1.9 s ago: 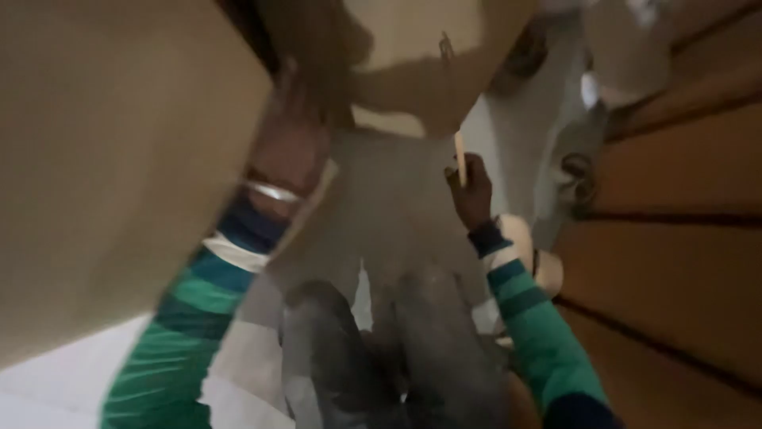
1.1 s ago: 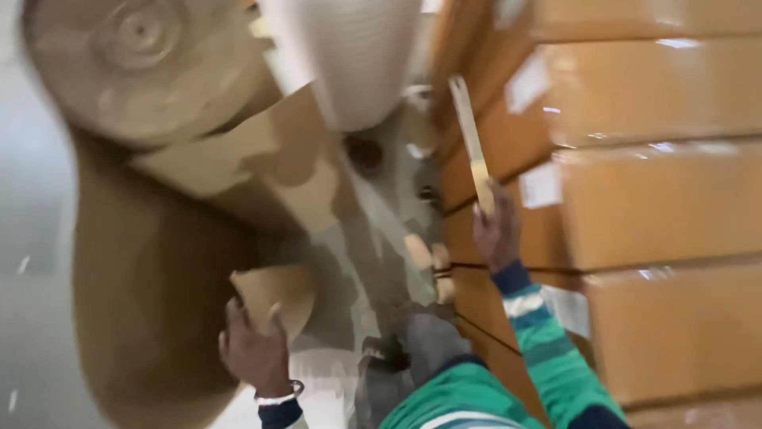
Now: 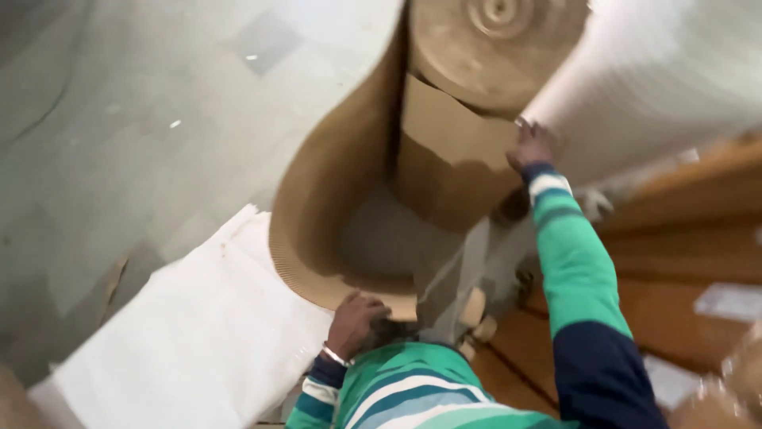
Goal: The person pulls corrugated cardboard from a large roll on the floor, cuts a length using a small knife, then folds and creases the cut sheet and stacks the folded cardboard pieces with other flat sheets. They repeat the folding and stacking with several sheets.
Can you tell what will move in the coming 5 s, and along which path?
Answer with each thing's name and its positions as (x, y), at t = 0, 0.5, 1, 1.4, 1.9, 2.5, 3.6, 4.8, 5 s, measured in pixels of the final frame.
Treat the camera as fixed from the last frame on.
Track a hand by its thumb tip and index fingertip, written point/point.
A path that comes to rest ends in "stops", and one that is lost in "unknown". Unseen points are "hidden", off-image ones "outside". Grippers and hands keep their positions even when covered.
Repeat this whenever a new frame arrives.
rectangular corrugated cardboard sheet: (455, 155) (408, 184) (349, 248) (326, 286) (337, 289) (339, 289) (344, 320) stops
large corrugated cardboard roll with loose end: (399, 113) (455, 110) (427, 142) (395, 174) (394, 177) (402, 174) (398, 151) (418, 118) (425, 117)
left hand: (377, 317)/(387, 312) (413, 340)/(407, 322) (368, 344)/(333, 346) (350, 378)/(343, 371) (342, 388)/(338, 377) (359, 391)/(343, 386) (329, 412)/(322, 407) (317, 426)/(308, 426) (315, 428)/(309, 426)
right hand: (508, 152)/(521, 117) (415, 241)/(407, 226) (355, 316)/(343, 304) (322, 360)/(308, 342) (322, 352)/(314, 331) (322, 358)/(317, 335) (305, 299)/(299, 306) (307, 245)/(305, 248) (316, 249)/(307, 255)

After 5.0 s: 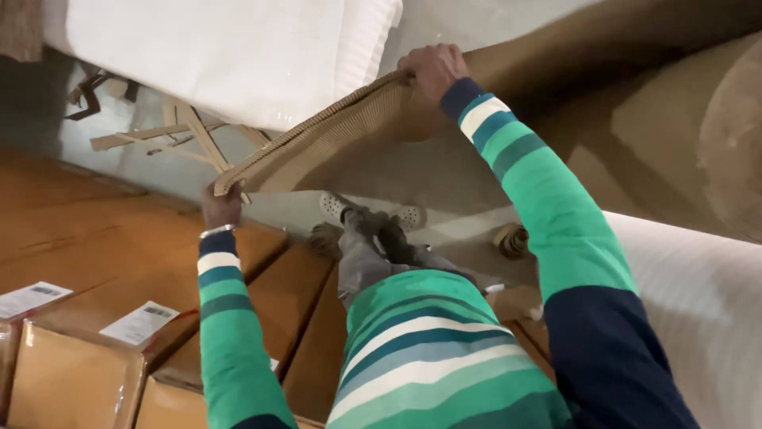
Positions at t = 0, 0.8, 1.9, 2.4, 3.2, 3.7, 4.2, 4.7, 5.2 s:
rectangular corrugated cardboard sheet: (331, 137) (340, 137) (359, 175) (398, 166) (360, 134) (352, 146) (352, 155) (334, 170) (343, 169)
large corrugated cardboard roll with loose end: (637, 119) (590, 150) (468, 228) (465, 231) (476, 219) (462, 225) (488, 218) (539, 201) (551, 202)
left hand: (240, 182)/(236, 174) (237, 161)/(234, 151) (322, 231)/(324, 230) (325, 165)/(330, 162) (285, 137)/(275, 120) (271, 157)/(264, 147) (271, 170)/(268, 168) (252, 196)/(251, 188) (253, 195)/(253, 187)
right hand: (414, 75)/(402, 68) (415, 66)/(422, 67) (490, 122)/(479, 118) (495, 103)/(490, 106) (460, 106)/(470, 89) (449, 114)/(456, 102) (437, 116)/(454, 109) (421, 118)/(428, 110) (278, 186)/(237, 158)

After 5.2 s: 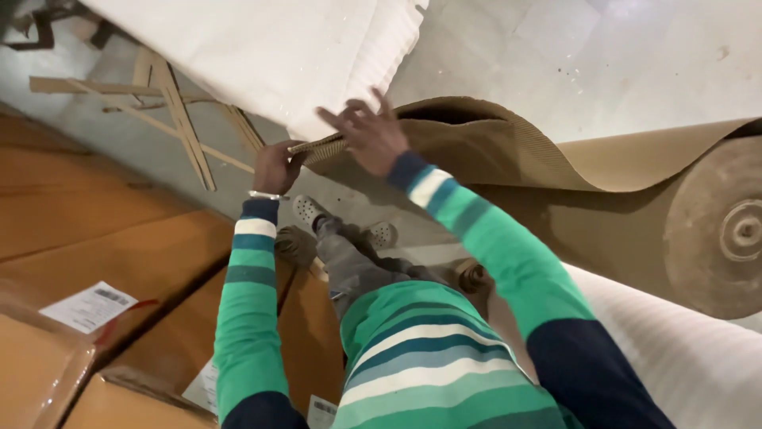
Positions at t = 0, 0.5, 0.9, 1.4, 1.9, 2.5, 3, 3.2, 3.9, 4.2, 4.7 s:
rectangular corrugated cardboard sheet: (417, 145) (377, 134) (388, 123) (393, 119) (377, 127) (365, 116) (371, 114) (369, 116) (369, 116) (371, 115) (409, 104)
large corrugated cardboard roll with loose end: (637, 209) (645, 204) (657, 201) (660, 193) (665, 193) (649, 190) (657, 185) (664, 183) (662, 185) (660, 183) (655, 189)
left hand: (307, 152)/(309, 144) (300, 149)/(300, 142) (298, 148)/(295, 141) (288, 146)/(285, 140) (286, 144)/(282, 136) (283, 142)/(277, 137) (280, 141)/(275, 135) (279, 140)/(273, 135) (275, 140)/(268, 133) (274, 138)/(268, 133) (436, 120)/(427, 69)
right hand: (344, 148)/(318, 106) (419, 103)/(398, 54) (464, 96)/(470, 42) (502, 81)/(506, 76) (406, 112)/(400, 49) (433, 73)/(427, 36) (466, 67)/(461, 54) (466, 75)/(466, 72) stops

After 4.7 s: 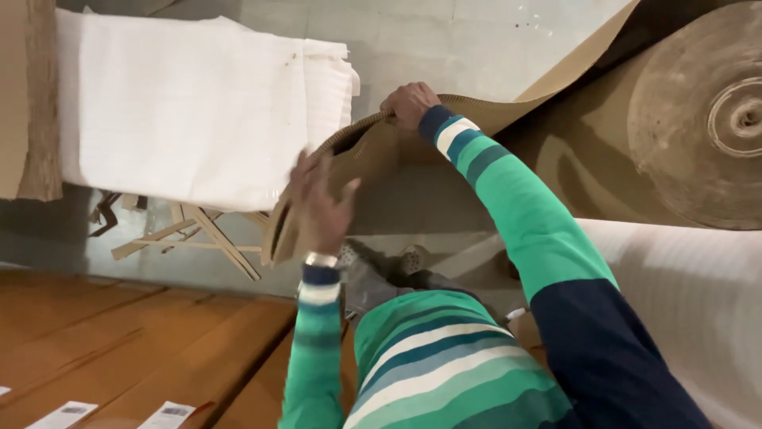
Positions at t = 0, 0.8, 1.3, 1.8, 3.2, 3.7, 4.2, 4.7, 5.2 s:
rectangular corrugated cardboard sheet: (351, 167) (367, 184) (371, 191) (370, 190) (374, 205) stops
large corrugated cardboard roll with loose end: (619, 131) (633, 164) (634, 173) (628, 172) (626, 185) (624, 190) (621, 191) (618, 192) (614, 194)
left hand: (359, 183)/(327, 151) (389, 128)/(388, 124) (398, 128)/(395, 123) (397, 129)/(396, 121) (411, 131)/(411, 130) stops
right hand: (387, 120)/(385, 112) (427, 132)/(417, 111) (425, 125)/(424, 108) (423, 119)/(425, 117) (432, 124)/(431, 123) stops

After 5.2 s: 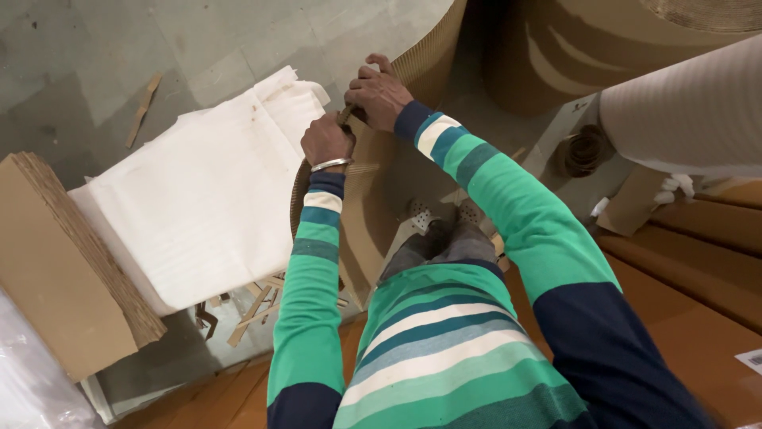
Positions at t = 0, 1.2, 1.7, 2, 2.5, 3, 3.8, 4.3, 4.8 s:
rectangular corrugated cardboard sheet: (355, 209) (356, 210) (354, 211) (355, 210) (353, 212) (356, 209) (359, 211) (361, 205) (318, 193)
large corrugated cardboard roll with loose end: (583, 48) (579, 47) (579, 49) (580, 48) (581, 51) (583, 45) (581, 45) (572, 42) outside
right hand: (360, 107)/(352, 105) (360, 100)/(353, 101) (358, 110)/(354, 102) (359, 110)/(353, 102) (361, 111)/(353, 104) (357, 109)/(352, 103) (352, 107)/(350, 103) (349, 112)/(347, 108) (343, 108)/(350, 105)

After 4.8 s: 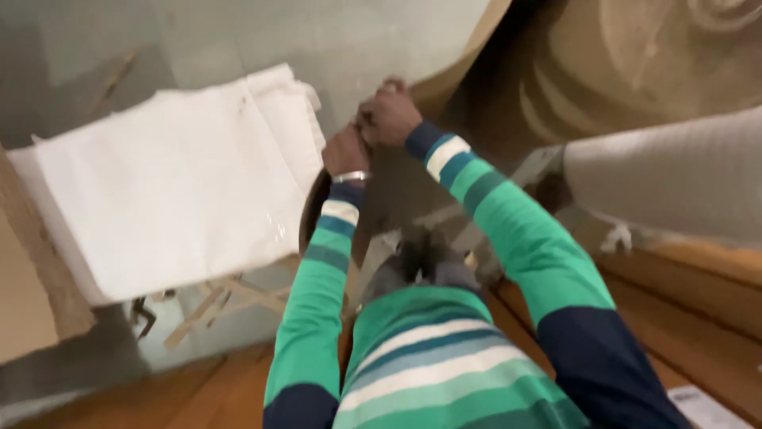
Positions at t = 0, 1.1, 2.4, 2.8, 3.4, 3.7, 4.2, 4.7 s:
rectangular corrugated cardboard sheet: (317, 203) (323, 223) hidden hidden (154, 254) (167, 242) (159, 248) (159, 248)
large corrugated cardboard roll with loose end: (601, 72) (612, 15) (568, 45) (537, 105) (529, 88) (536, 85) (527, 71) (603, 35)
left hand: (359, 130)/(357, 135) (347, 173)/(343, 141) unknown
right hand: (357, 124)/(363, 122) (361, 103)/(370, 107) (369, 88)/(378, 85) (375, 83)/(385, 82) (380, 109)/(389, 108) (381, 118)/(392, 116) (382, 117)/(390, 117) (377, 117)/(381, 117)

